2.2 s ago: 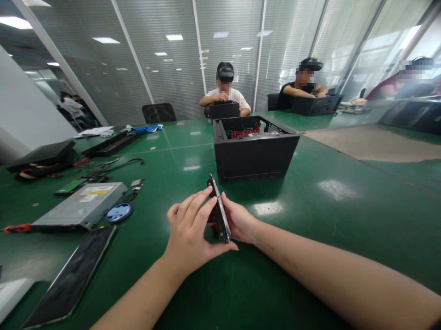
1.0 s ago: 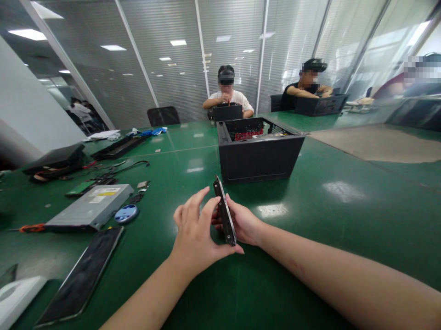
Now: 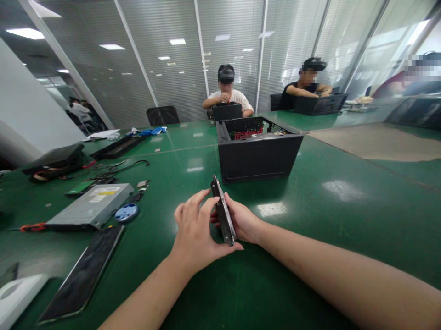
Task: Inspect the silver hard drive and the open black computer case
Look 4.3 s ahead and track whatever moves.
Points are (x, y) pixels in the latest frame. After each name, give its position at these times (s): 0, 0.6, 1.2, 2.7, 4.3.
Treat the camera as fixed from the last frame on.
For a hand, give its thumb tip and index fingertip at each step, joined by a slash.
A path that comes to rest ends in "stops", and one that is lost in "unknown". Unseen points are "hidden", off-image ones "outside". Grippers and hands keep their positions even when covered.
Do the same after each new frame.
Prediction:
silver hard drive: (223, 211) (224, 207) (225, 205) (222, 205) (205, 203)
left hand: (238, 245)/(218, 199) (237, 241)/(222, 206) (234, 237)/(225, 213) (232, 238)/(217, 192) (215, 213)/(194, 188)
right hand: (225, 196)/(211, 203) (227, 194)/(213, 205) (229, 194)/(215, 203) (225, 194)/(211, 200) (225, 197)/(216, 193)

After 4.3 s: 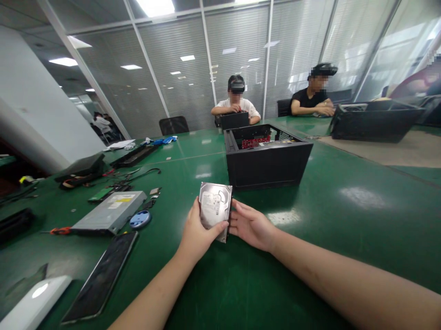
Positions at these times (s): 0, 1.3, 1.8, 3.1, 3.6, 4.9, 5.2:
silver hard drive: (214, 211) (214, 223) (215, 223) (219, 233) (218, 233) stops
left hand: (224, 222)/(204, 196) (231, 245)/(212, 200) (231, 248)/(212, 201) (234, 261)/(213, 201) (235, 259)/(214, 201) stops
right hand: (234, 206)/(225, 201) (232, 249)/(219, 204) (233, 253)/(217, 206) unknown

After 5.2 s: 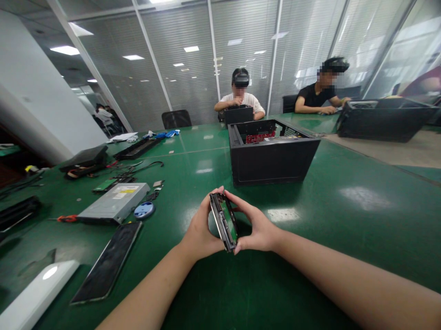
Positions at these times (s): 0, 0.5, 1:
silver hard drive: (224, 222) (222, 209) (219, 210)
left hand: (236, 247)/(218, 193) (234, 235)/(219, 191) (228, 223)/(214, 190)
right hand: (236, 260)/(228, 192) (229, 237)/(222, 198) (235, 221)/(222, 200)

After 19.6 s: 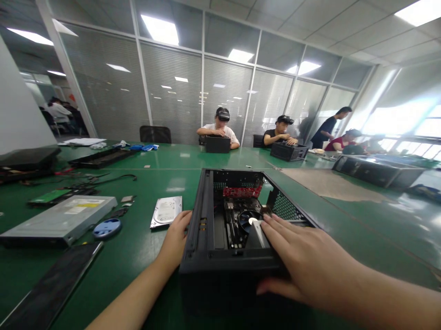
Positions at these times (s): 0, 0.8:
open black computer case: (252, 238) (232, 174)
left hand: (195, 226)/(201, 214) (181, 226)/(180, 215)
right hand: (261, 292)/(254, 226) (227, 178)/(235, 168)

